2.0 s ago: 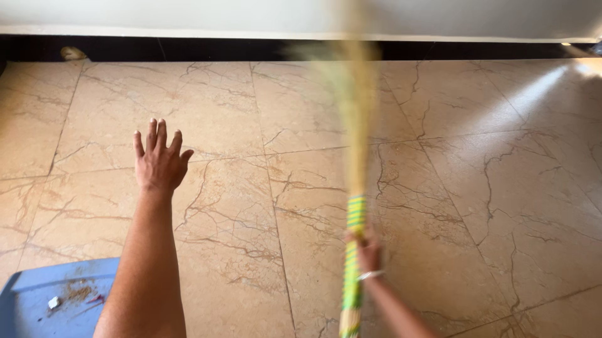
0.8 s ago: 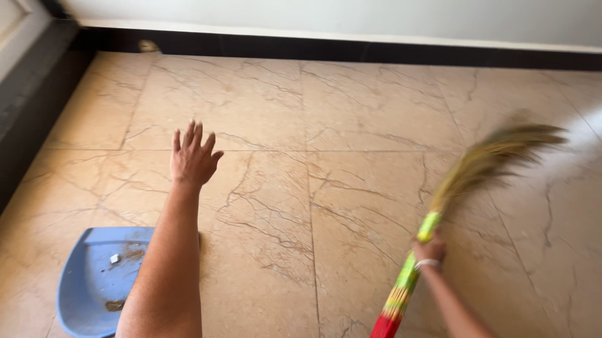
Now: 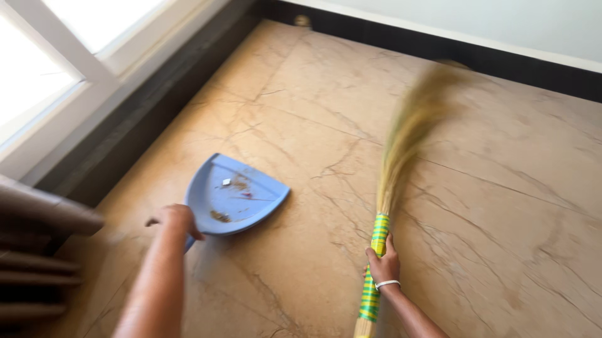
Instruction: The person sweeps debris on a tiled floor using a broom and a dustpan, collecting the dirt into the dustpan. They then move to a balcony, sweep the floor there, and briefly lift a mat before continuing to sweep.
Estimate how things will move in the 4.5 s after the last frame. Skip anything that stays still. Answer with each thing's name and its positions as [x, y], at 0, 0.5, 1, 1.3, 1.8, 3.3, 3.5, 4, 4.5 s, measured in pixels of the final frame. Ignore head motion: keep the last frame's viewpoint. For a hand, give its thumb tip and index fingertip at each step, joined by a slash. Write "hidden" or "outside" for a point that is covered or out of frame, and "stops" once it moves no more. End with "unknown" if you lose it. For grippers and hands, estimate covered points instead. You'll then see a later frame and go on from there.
grass broom with green and red handle: [385, 202] [369, 133] [387, 139] [379, 175] [311, 276] [305, 225] [274, 255] [264, 209] [258, 180]
blue plastic dustpan: [232, 197] [234, 197] [235, 177] [207, 122] [181, 85] [182, 73] [189, 76] [168, 68] [152, 73]
left hand: [202, 235]/[182, 217] [190, 237]/[183, 230] [192, 224]/[190, 216] [176, 194]/[161, 175] [155, 158]/[135, 136] [160, 155]/[135, 135] [165, 154]/[145, 135] [179, 148]/[155, 132] [182, 149]/[158, 136]
right hand: [368, 249]/[389, 230] [373, 179]/[381, 151] [394, 187]/[400, 157] [398, 219]/[401, 190] [368, 300]/[351, 274] [334, 278]/[334, 246] [306, 296]/[306, 266] [279, 247]/[287, 223] [261, 216]/[271, 198]

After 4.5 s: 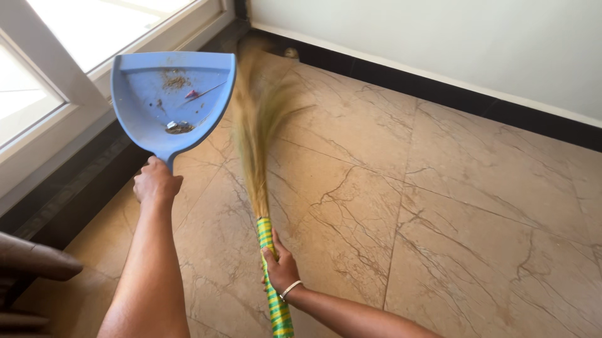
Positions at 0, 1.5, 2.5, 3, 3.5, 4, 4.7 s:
grass broom with green and red handle: [262, 207] [257, 180] [538, 200] [484, 204] [461, 196] [431, 165] [466, 183]
blue plastic dustpan: [173, 103] [160, 103] [203, 124] [200, 143] [191, 139] [169, 155] [170, 143]
left hand: [182, 177]/[155, 164] [171, 186]/[142, 178] [200, 192]/[177, 181] [186, 209]/[165, 192] [180, 206]/[158, 192] [158, 224]/[135, 213] [160, 214]/[136, 201]
right hand: [267, 244]/[275, 225] [260, 216]/[264, 204] [562, 255]/[574, 228] [500, 254]/[507, 225] [503, 249]/[505, 220] [461, 204]/[459, 179] [508, 228]/[520, 202]

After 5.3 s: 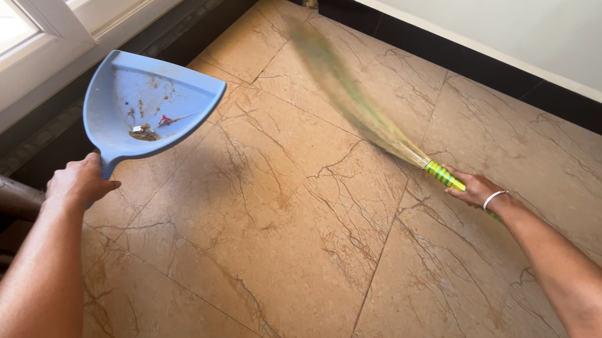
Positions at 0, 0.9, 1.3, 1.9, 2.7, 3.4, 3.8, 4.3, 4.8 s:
grass broom with green and red handle: [404, 148] [431, 159] [415, 145] [398, 245] [309, 187] [382, 165] [396, 192] [390, 195] [426, 136]
blue plastic dustpan: [147, 106] [179, 108] [153, 105] [172, 111] [192, 186] [229, 168] [232, 169] [229, 169] [226, 176]
left hand: [121, 185]/[98, 167] [137, 179]/[118, 159] [119, 182]/[97, 164] [130, 185]/[111, 163] [147, 248]/[142, 233] [192, 223]/[184, 199] [198, 217]/[190, 197] [199, 223]/[187, 204] [194, 233]/[183, 211]
right hand: [448, 194]/[445, 166] [461, 205]/[463, 177] [470, 197]/[470, 165] [371, 279]/[369, 285] [318, 225]/[321, 225] [393, 199]/[398, 183] [430, 229]/[422, 211] [435, 228]/[429, 215] [423, 159]/[439, 167]

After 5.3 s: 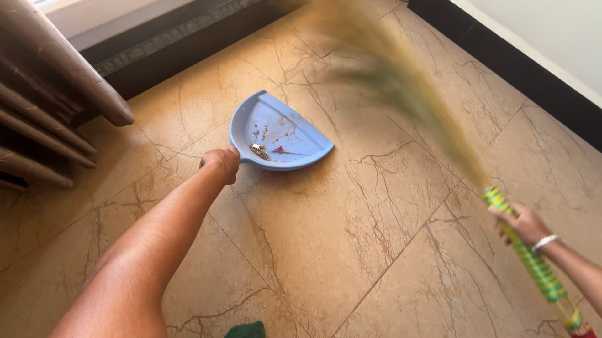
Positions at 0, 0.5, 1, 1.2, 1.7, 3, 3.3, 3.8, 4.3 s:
grass broom with green and red handle: [478, 178] [416, 202] [481, 174] [425, 209] [516, 208] [424, 255] [534, 235] outside hidden
blue plastic dustpan: [275, 133] [272, 137] [271, 141] [270, 144] [260, 156] [272, 195] [286, 188] outside hidden
left hand: [230, 178]/[225, 158] [228, 182]/[223, 161] [221, 186]/[218, 161] [219, 190]/[217, 162] [201, 197]/[202, 176] [214, 253]/[217, 231] [224, 242]/[226, 224] [455, 5]/[398, 6] unknown
right hand: [490, 210]/[496, 219] [437, 228]/[443, 235] [477, 199]/[486, 210] [436, 236]/[444, 244] [511, 232]/[515, 244] [467, 300]/[474, 306] [580, 296]/[565, 280] outside unknown

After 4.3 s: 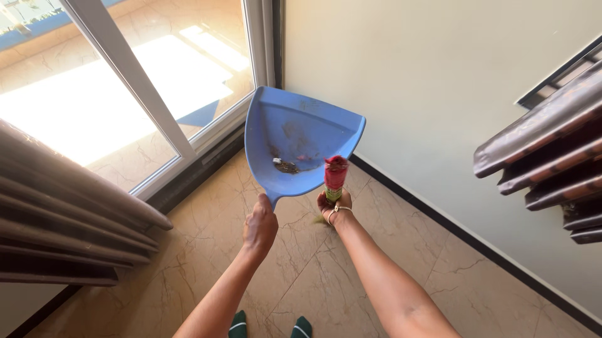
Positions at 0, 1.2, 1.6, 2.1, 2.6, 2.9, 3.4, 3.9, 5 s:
grass broom with green and red handle: [334, 191] [336, 152] [308, 169] [290, 102] [293, 88] [285, 78] [288, 52] [277, 24] outside
blue plastic dustpan: [299, 143] [236, 74] [220, 90] [277, 57] [300, 50] [297, 41] [288, 13] outside outside
white-framed sliding glass door: [188, 61] [188, 61] [188, 61] [188, 61] [188, 61] outside outside outside [58, 74]
left hand: [267, 207]/[264, 201] [218, 133]/[212, 122] [215, 138]/[204, 130] [266, 105]/[258, 90] [268, 7]/outside outside outside outside outside
right hand: [336, 186]/[329, 189] [337, 143]/[329, 147] [300, 175]/[302, 181] [289, 79]/[281, 97] [293, 75]/[284, 83] [289, 66]/[279, 72] [285, 39]/[277, 47] [270, 9]/[266, 20] outside

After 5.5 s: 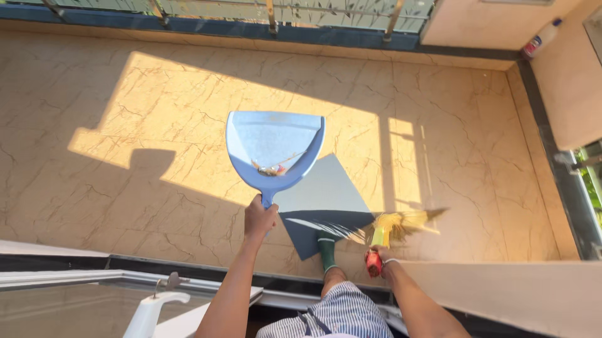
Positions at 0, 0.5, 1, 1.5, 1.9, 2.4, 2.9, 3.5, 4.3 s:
grass broom with green and red handle: [383, 233] [309, 127] [236, 134] [164, 79] [106, 81] [63, 22] outside outside outside
blue plastic dustpan: [275, 150] [211, 126] [128, 125] [31, 104] outside outside outside outside outside
left hand: [274, 208]/[269, 210] [233, 170]/[231, 174] [159, 158]/[160, 163] [69, 134]/[72, 140] [25, 101]/[25, 109] outside outside outside outside
right hand: [366, 246]/[366, 248] [324, 164]/[331, 153] [240, 150]/[245, 155] [174, 104]/[180, 103] [119, 92]/[125, 95] [66, 38]/[73, 40] outside outside outside

